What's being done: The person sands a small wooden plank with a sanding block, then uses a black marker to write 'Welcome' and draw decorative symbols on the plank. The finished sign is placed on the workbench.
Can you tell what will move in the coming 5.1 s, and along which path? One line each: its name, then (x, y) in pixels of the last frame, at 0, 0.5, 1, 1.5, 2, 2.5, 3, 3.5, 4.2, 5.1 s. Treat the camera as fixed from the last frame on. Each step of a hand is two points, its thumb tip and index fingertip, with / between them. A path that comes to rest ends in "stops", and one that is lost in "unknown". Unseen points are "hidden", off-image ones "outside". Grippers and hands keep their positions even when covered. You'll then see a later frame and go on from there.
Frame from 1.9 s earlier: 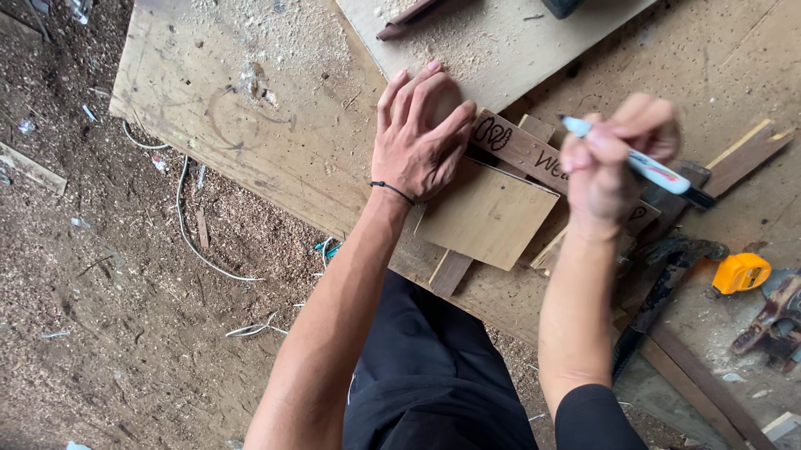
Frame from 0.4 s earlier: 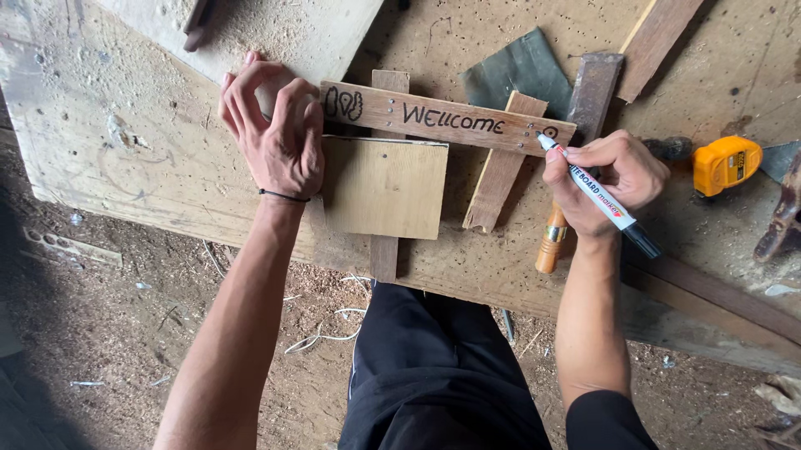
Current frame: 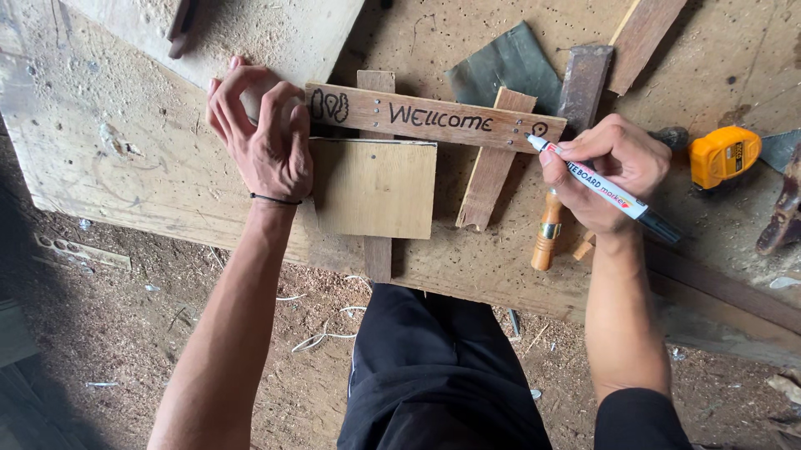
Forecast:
white whiteboard marker with black cap: (603, 189) (593, 188) (589, 185) (584, 186) (588, 189) (589, 191) (591, 193) (595, 192) (596, 190) (594, 182)
right hand: (544, 148)/(568, 154) (534, 147)/(565, 150) (535, 142)/(561, 146) (530, 147)/(554, 147) (529, 153)/(552, 154) (527, 156)/(552, 155) (529, 159)/(552, 160) (534, 154)/(557, 157) (540, 147)/(562, 152) (539, 142)/(565, 149)

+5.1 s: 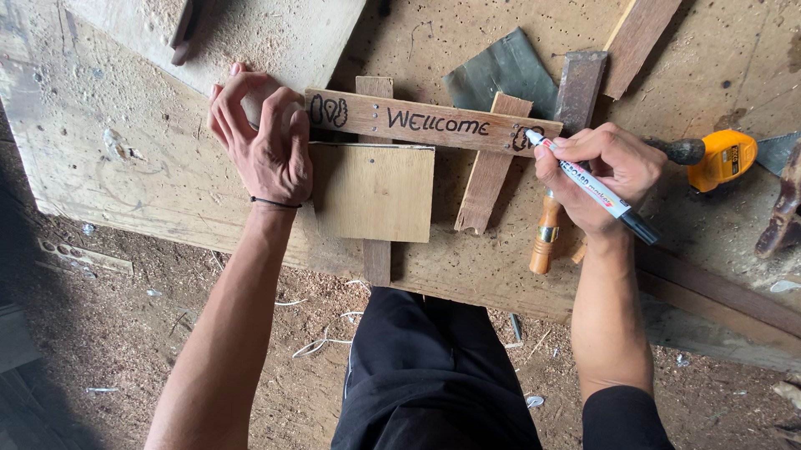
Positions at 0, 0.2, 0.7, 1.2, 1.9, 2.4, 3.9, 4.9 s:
white whiteboard marker with black cap: (592, 186) (617, 196) (621, 191) (615, 187) (610, 187) (609, 188) (622, 189) (623, 184)
right hand: (536, 147)/(562, 154) (557, 153)/(580, 160) (554, 154)/(583, 160) (559, 142)/(585, 152) (550, 149)/(576, 154) (544, 154)/(571, 159) (557, 151)/(583, 159) (562, 142)/(589, 152)

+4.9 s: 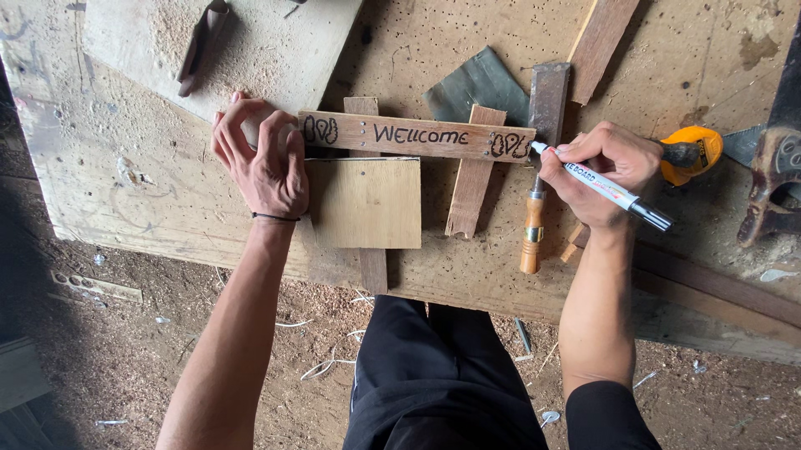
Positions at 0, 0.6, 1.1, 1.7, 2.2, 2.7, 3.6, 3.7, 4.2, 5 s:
white whiteboard marker with black cap: (601, 185) (598, 182) (592, 179) (593, 182) (598, 184) (609, 184) (469, 187) (464, 180) (471, 184) (472, 185)
right hand: (540, 149)/(567, 157) (543, 144)/(568, 150) (538, 143)/(563, 152) (536, 147)/(561, 151) (542, 146)/(565, 155) (548, 146)/(575, 151) (405, 156)/(438, 154) (400, 157)/(432, 150) (410, 155)/(441, 154) (413, 153)/(436, 154)

